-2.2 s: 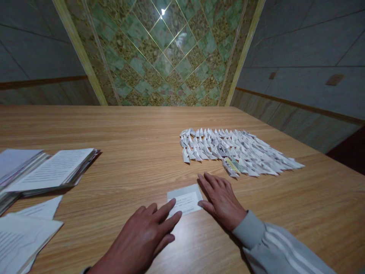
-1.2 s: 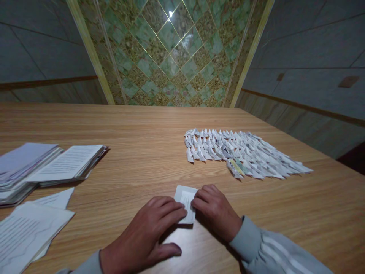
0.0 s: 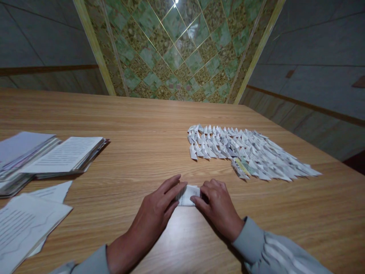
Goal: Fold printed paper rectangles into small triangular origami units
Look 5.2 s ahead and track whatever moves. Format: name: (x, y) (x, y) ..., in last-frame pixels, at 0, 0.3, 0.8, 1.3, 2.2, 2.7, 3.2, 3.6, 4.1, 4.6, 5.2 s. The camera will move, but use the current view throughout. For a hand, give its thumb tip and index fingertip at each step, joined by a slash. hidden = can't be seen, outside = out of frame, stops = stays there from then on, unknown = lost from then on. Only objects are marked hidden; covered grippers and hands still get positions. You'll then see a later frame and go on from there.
small printed paper piece: (189, 196) (188, 195) (189, 195) (189, 195) (185, 194) (186, 195) (186, 194) (187, 194) (182, 199) (183, 201) (182, 196)
left hand: (176, 198)/(186, 186) (177, 199)/(186, 193) (177, 202)/(187, 198) (181, 207)/(187, 201) (181, 217)/(185, 209) (177, 233)/(190, 214) (180, 237)/(191, 214) (182, 235)/(192, 213) (174, 215)/(180, 207) (176, 217)/(180, 216) (172, 207)/(170, 211)
right hand: (193, 198)/(200, 202) (193, 195)/(199, 199) (193, 196)/(194, 185) (198, 191)/(196, 188) (194, 192)/(197, 192) (196, 197)/(197, 196) (200, 190)/(204, 198) (196, 198)/(195, 194) (181, 222)/(177, 212) (188, 222)/(187, 211) (186, 206)/(191, 209)

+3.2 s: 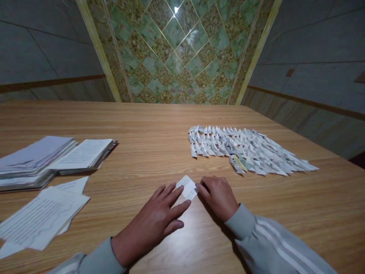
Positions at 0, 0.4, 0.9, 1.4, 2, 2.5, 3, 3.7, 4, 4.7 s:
small printed paper piece: (187, 188) (187, 188) (183, 191) (183, 193) (183, 189) (182, 188) (183, 187) (183, 188) (186, 187) (183, 195)
left hand: (181, 224)/(191, 204) (183, 222)/(192, 203) (176, 203)/(181, 197) (177, 206)/(181, 205) (174, 198)/(172, 202) (174, 197)/(170, 201) (181, 202)/(181, 202) (180, 200)/(179, 201) (173, 193)/(174, 192) (175, 201)/(178, 208)
right hand: (199, 184)/(203, 191) (196, 191)/(195, 187) (181, 210)/(178, 201) (188, 211)/(188, 202) (187, 198)/(191, 200) (187, 197)/(192, 198) (189, 196)/(191, 196) (181, 197)/(187, 199) (190, 189)/(193, 193) (193, 204)/(187, 205)

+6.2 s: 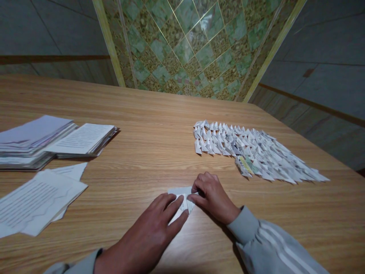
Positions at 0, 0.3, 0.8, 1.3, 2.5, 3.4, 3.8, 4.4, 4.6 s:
left hand: (178, 223)/(192, 213) (175, 220)/(190, 208) (169, 218)/(190, 211) (175, 217)/(191, 211) (182, 240)/(195, 214) (180, 237)/(195, 214) (179, 236)/(196, 216) (173, 204)/(173, 203) (168, 204)/(173, 208)
right hand: (188, 198)/(193, 195) (189, 198)/(194, 195) (190, 196)/(195, 192) (191, 197)/(196, 186) (196, 195)/(195, 190) (198, 195)/(196, 192) (197, 195)/(194, 192) (192, 197)/(194, 199) (191, 197)/(192, 201)

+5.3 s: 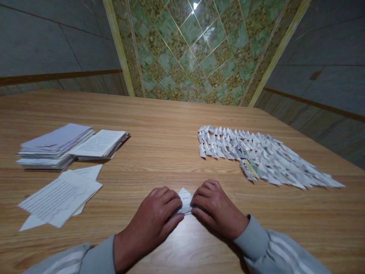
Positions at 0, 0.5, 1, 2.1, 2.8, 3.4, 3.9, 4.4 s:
small printed paper piece: (185, 202) (185, 202) (184, 203) (184, 198) (185, 203) (187, 202) (188, 200) (194, 201)
left hand: (183, 214)/(181, 212) (179, 210)/(179, 212) (175, 200)/(173, 206) (184, 213)/(186, 208) (166, 215)/(176, 210) (176, 212)/(181, 209) (176, 204)/(177, 210) (183, 199)/(198, 195)
right hand: (191, 208)/(194, 210) (193, 203)/(196, 209) (192, 200)/(196, 201) (189, 208)/(193, 211) (197, 210)/(201, 214) (197, 207)/(202, 214) (195, 209)/(200, 214) (205, 201)/(207, 208)

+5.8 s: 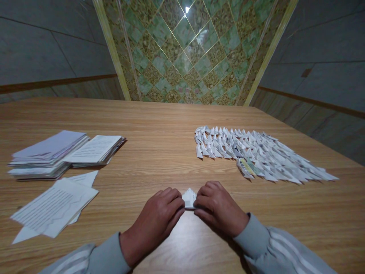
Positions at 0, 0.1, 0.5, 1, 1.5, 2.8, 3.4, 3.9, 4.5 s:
small printed paper piece: (189, 199) (190, 198) (190, 198) (190, 198) (191, 198) (189, 205) (188, 199) (190, 214) (192, 206)
left hand: (183, 208)/(183, 212) (183, 207)/(183, 211) (182, 201)/(179, 206) (181, 201)/(177, 204) (186, 207)/(187, 204) (187, 200)/(188, 207) (182, 194)/(182, 205) (188, 205)/(187, 217) (182, 197)/(183, 205)
right hand: (194, 210)/(197, 210) (195, 207)/(198, 208) (199, 202)/(200, 203) (199, 203)/(201, 203) (199, 203)/(196, 203) (192, 201)/(196, 203) (207, 183)/(210, 193) (188, 208)/(193, 209) (194, 198)/(200, 206)

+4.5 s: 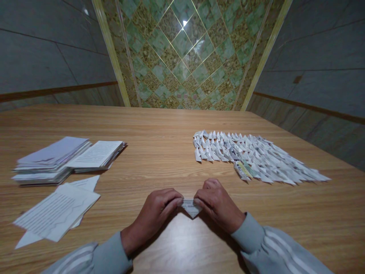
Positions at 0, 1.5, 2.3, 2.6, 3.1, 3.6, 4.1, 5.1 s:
small printed paper piece: (191, 208) (194, 197) (189, 197) (189, 198) (187, 198) (188, 198) stops
left hand: (181, 199)/(182, 207) (189, 208)/(190, 206) (192, 211)/(190, 203) (193, 212)/(190, 203) (191, 210)/(185, 206) (190, 210)/(189, 212) (192, 212)/(190, 207) (192, 211)/(190, 205)
right hand: (193, 199)/(199, 208) (194, 198)/(194, 197) (189, 205)/(186, 197) (189, 204)/(186, 198) (192, 201)/(193, 200) (190, 201)/(187, 199) (190, 203)/(191, 197) (192, 199)/(189, 195)

